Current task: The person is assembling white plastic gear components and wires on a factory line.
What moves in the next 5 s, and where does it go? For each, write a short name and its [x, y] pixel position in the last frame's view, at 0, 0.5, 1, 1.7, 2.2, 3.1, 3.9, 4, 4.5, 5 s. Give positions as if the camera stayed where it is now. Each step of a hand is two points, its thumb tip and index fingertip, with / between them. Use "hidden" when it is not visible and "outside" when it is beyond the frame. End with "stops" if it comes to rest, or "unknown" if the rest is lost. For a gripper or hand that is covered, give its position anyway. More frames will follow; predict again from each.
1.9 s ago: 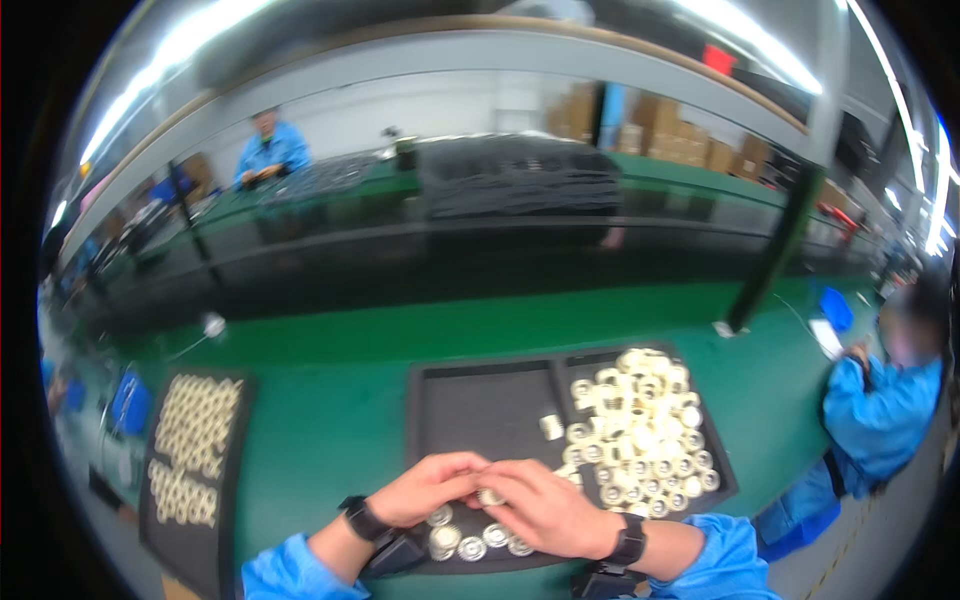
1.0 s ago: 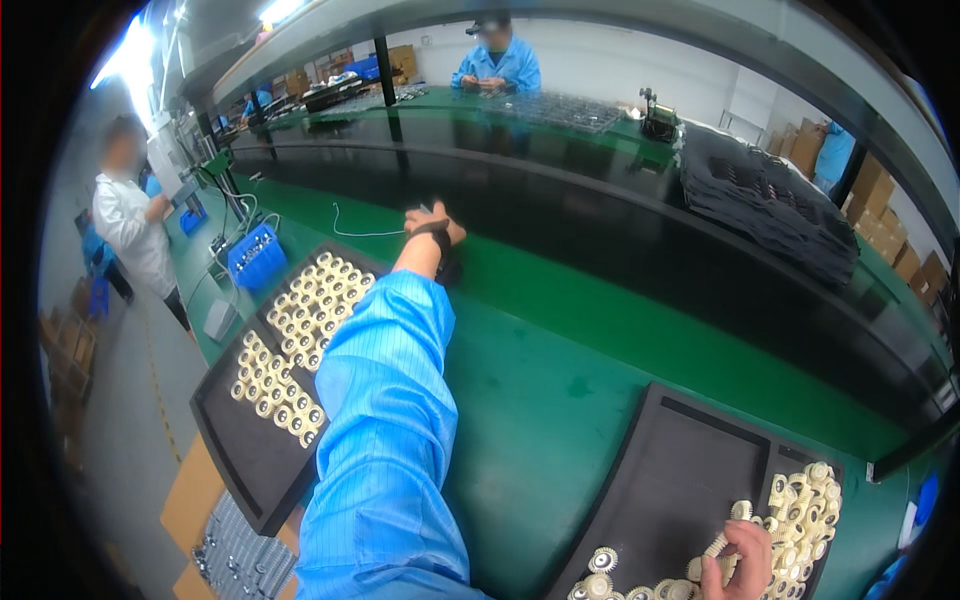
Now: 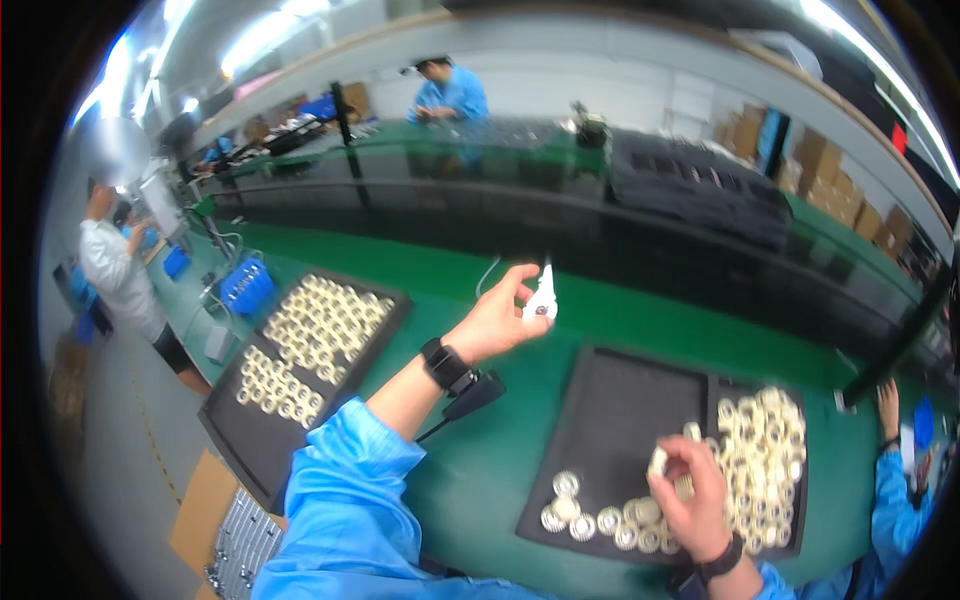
white plastic housing with wire: [542, 303] [631, 478] [616, 482] [611, 483] [606, 484] [613, 467] [615, 462] [614, 462] [607, 452] [568, 360]
cream plastic gear: [658, 462] [651, 479] [634, 487] [623, 489] [610, 499] [627, 480] [612, 474] [610, 474] [603, 463] [564, 364]
left hand: [546, 319]/[538, 274] [615, 497]/[628, 449] [627, 514]/[632, 465] [620, 510]/[629, 466] [632, 508]/[637, 473] [628, 484]/[645, 451] [622, 486]/[636, 446] [619, 485]/[633, 449] [615, 453]/[621, 444] [548, 301]/[547, 277]
right hand: [655, 480]/[667, 450] [644, 494]/[654, 457] [640, 505]/[643, 468] [628, 510]/[634, 478] [622, 517]/[627, 490] [635, 498]/[641, 465] [663, 491]/[666, 457] [669, 485]/[674, 451] [654, 483]/[651, 461] [616, 517]/[604, 497]

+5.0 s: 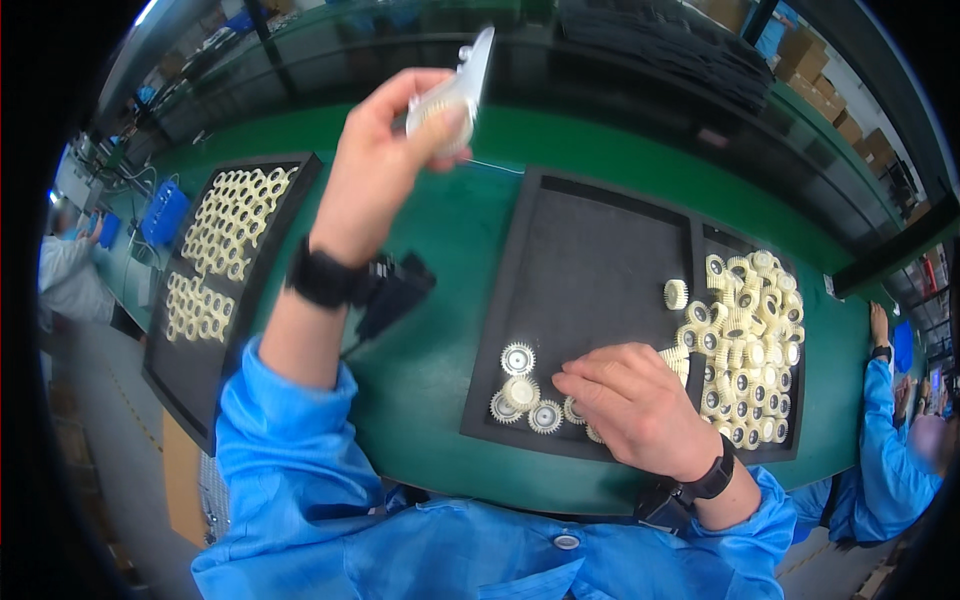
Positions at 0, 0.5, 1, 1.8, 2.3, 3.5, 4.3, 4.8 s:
white plastic housing with wire: [449, 108] [515, 112] [760, 135] stops
cream plastic gear: [442, 123] [504, 119] [759, 139] stops
cream plastic gear: [576, 408] [580, 416] [608, 369] [627, 351] [626, 349] [631, 365] [649, 369] [631, 356]
left hand: [466, 109]/[466, 85] [509, 118]/[509, 108] [540, 128]/[541, 111] [600, 371]/[634, 321] [620, 370]/[633, 328] [620, 387]/[629, 351] [629, 343]/[618, 365] [631, 345]/[617, 355]
right hand: [590, 405]/[571, 380] [591, 441]/[591, 403] [609, 393]/[620, 351] [630, 376]/[626, 327] [616, 390]/[648, 334] [622, 383]/[653, 355] [630, 386]/[664, 351] [627, 374]/[650, 337]

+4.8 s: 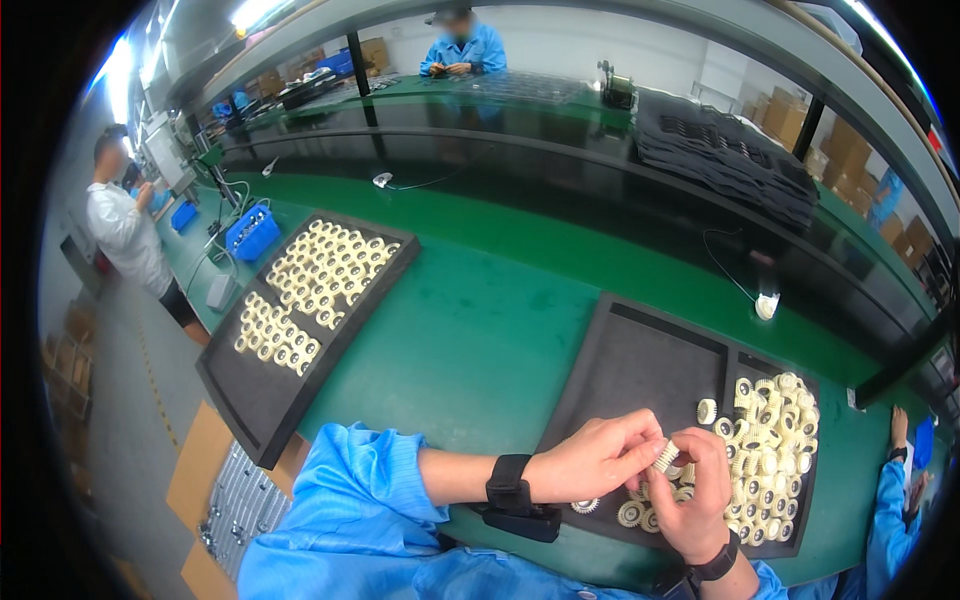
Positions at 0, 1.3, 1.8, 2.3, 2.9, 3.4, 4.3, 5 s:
white plastic housing with wire: [382, 180] [382, 180] [501, 202] [539, 211] [660, 425] [665, 434] [670, 416] [646, 253]
cream plastic gear: [663, 454] [671, 453] [669, 448] [661, 453] [687, 434] [673, 447] [665, 415] [642, 256]
left hand: [664, 446]/[651, 454] [437, 211]/[424, 205] [498, 189]/[476, 187] [540, 204]/[534, 201] [651, 434]/[671, 408] [642, 471]/[668, 421] [650, 437]/[676, 390] [577, 246]/[577, 224]
right hand: [657, 470]/[680, 442] [663, 478]/[682, 441] [663, 472]/[681, 434] [652, 474]/[672, 437] [682, 457]/[692, 410] [666, 470]/[679, 427] [659, 473]/[688, 422] [627, 503]/[614, 467]

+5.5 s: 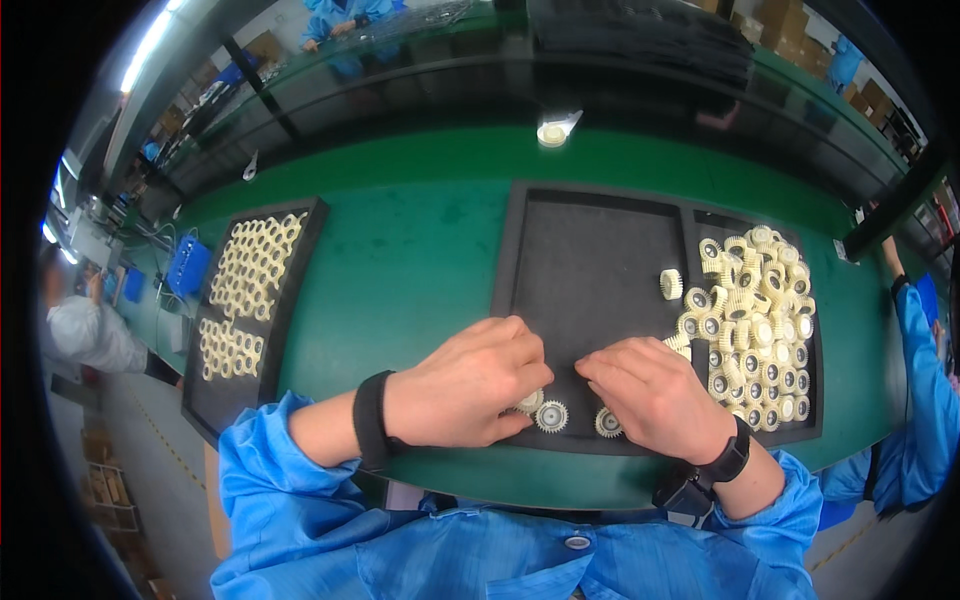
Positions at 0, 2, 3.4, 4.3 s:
grey-white plastic housing with wire: [250, 168] [250, 168] [327, 131] [375, 121]
cream plastic gear: [528, 399] [619, 362] [627, 352] [623, 353]
left hand: [524, 412]/[543, 384] [426, 187]/[432, 184] [350, 148]/[324, 152] [380, 148]/[358, 121]
right hand: [607, 392]/[590, 367] [625, 385]/[629, 334] stops

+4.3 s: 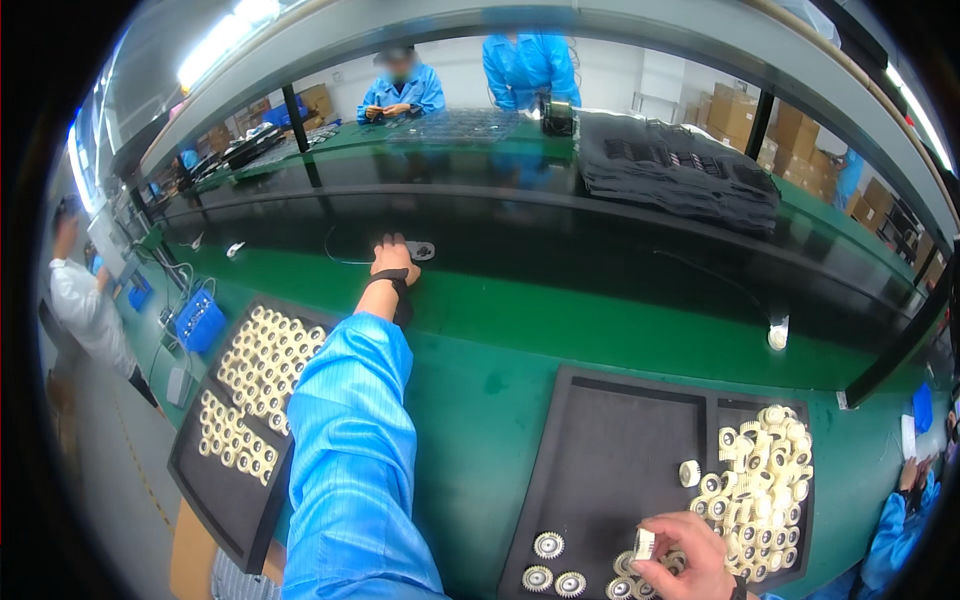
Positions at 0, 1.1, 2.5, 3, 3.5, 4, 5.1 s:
grey-white plastic housing with wire: [418, 250] [478, 277] [631, 545] [635, 550] [628, 536] [545, 140] [759, 325]
cream plastic gear: [643, 544] [632, 549] [659, 518] [657, 527] [639, 525] [546, 141] hidden
cream plastic gear: hidden hidden hidden hidden hidden [633, 559] [647, 536]
left hand: [413, 269]/[396, 233] [477, 293]/[469, 260] [635, 504]/[659, 499] [642, 518]/[658, 512] [648, 534]/[662, 515] [545, 139]/[542, 128] [600, 522]/[610, 499]
right hand: [642, 564]/[649, 529] [622, 569]/[637, 532] [652, 541]/[664, 497] [649, 546]/[662, 509] [640, 544]/[660, 506] [642, 572]/[633, 545] [642, 554]/[651, 517]

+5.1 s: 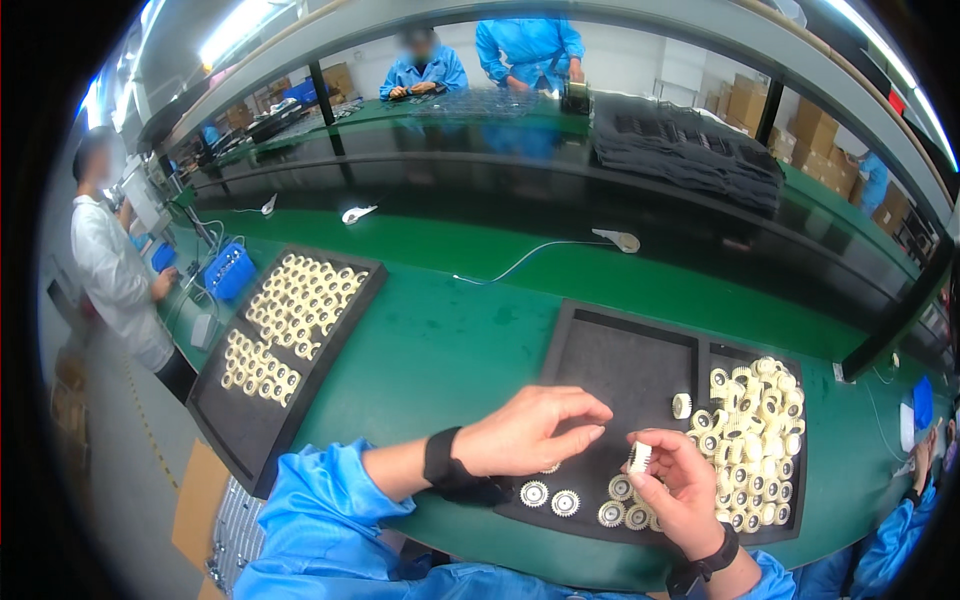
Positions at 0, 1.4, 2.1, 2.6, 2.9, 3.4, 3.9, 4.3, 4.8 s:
white plastic housing with wire: [355, 214] [400, 219] [491, 236] [517, 237] [528, 227] [618, 415] [617, 427] [598, 439] [575, 443]
cream plastic gear: [639, 457] [640, 459] [636, 459] [634, 458] [637, 459] [667, 438] [635, 459] [628, 466] [614, 480]
left hand: [594, 435]/[605, 417] [426, 240]/[422, 232] [487, 260]/[471, 230] [512, 258]/[497, 240] [529, 230]/[526, 238] [593, 434]/[601, 385] [609, 477]/[624, 427] [614, 496]/[625, 440] [620, 498]/[648, 420]
right hand: [634, 476]/[642, 438] [638, 481]/[645, 438] [635, 480]/[642, 439] [635, 481]/[642, 437] [635, 478]/[641, 441] [680, 453]/[669, 412] [631, 483]/[640, 441] [625, 489]/[633, 448] [615, 502]/[625, 463]

